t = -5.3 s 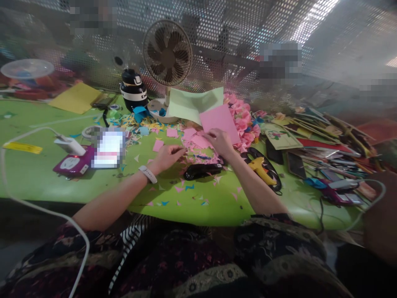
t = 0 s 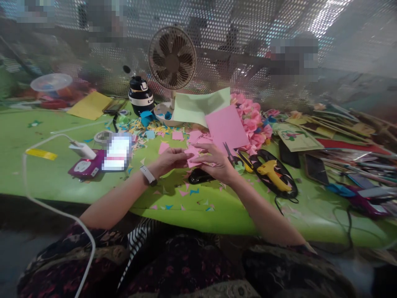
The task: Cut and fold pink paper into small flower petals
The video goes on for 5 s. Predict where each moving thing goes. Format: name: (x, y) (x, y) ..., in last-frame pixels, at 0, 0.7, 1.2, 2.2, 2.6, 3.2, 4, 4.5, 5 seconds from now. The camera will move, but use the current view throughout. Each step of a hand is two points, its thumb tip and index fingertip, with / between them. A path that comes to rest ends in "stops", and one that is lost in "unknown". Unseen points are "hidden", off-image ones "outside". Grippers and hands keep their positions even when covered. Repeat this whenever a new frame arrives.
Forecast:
pink paper piece: (193, 156) (196, 151) (195, 155) (196, 156) (195, 157) (193, 155) (184, 147) stops
small scissors: (231, 156) (231, 156) (231, 156) (231, 156) (231, 156) (231, 156) (230, 157) (233, 150) (208, 154)
left hand: (193, 156)/(190, 156) (194, 158)/(196, 149) (196, 158)/(197, 155) (196, 158)/(197, 158) (199, 161)/(196, 163) (195, 157)/(189, 158) (187, 147)/(184, 148) (187, 147)/(181, 147) (189, 145)/(185, 148)
right hand: (196, 163)/(190, 162) (195, 155)/(201, 156) (196, 155)/(201, 156) (198, 153)/(202, 155) (198, 153)/(202, 155) (195, 155)/(202, 166) (230, 163)/(234, 159) (235, 155)/(239, 156) (206, 159)/(210, 156)

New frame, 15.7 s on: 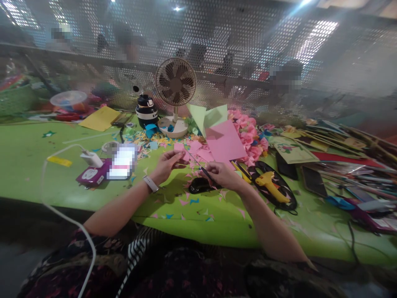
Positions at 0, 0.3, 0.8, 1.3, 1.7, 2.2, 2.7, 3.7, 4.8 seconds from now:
pink paper piece: (186, 156) (186, 156) (187, 157) (186, 156) (187, 157) (187, 157) (186, 156) (184, 154) (178, 165)
small scissors: (203, 169) (203, 169) (203, 170) (203, 169) (202, 169) (203, 168) (217, 159) (219, 167) (212, 167)
left hand: (185, 153)/(184, 155) (185, 153)/(184, 155) (185, 153)/(184, 155) (185, 154)/(184, 155) (186, 155)/(185, 157) (186, 155)/(185, 157) (185, 156)/(183, 155) (184, 156)/(184, 150) (183, 170)/(180, 165)
right hand: (198, 174)/(207, 177) (198, 175)/(207, 178) (198, 175)/(207, 178) (198, 174)/(207, 178) (198, 175)/(207, 178) (199, 174)/(207, 176) (216, 164)/(222, 166) (221, 171)/(224, 168) (211, 172)/(210, 172)

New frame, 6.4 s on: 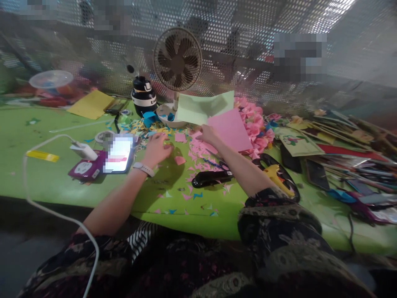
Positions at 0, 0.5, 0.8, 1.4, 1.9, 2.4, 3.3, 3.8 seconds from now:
pink paper piece: (202, 137) (195, 146) (198, 150) (198, 149) (197, 153) (198, 152) (199, 152) (200, 148)
left hand: (171, 147)/(169, 140) (190, 146)/(188, 148) (192, 151)/(189, 153) (194, 152)/(198, 150) (197, 156)/(198, 154) (197, 156)/(199, 154) (196, 155)/(192, 146) (192, 151)/(189, 144)
right hand: (197, 138)/(200, 132) (196, 147)/(193, 137) (197, 158)/(193, 154) (200, 150)/(203, 153) (198, 152)/(203, 155) (199, 152)/(204, 153) (197, 157)/(202, 161) (201, 157)/(202, 159)

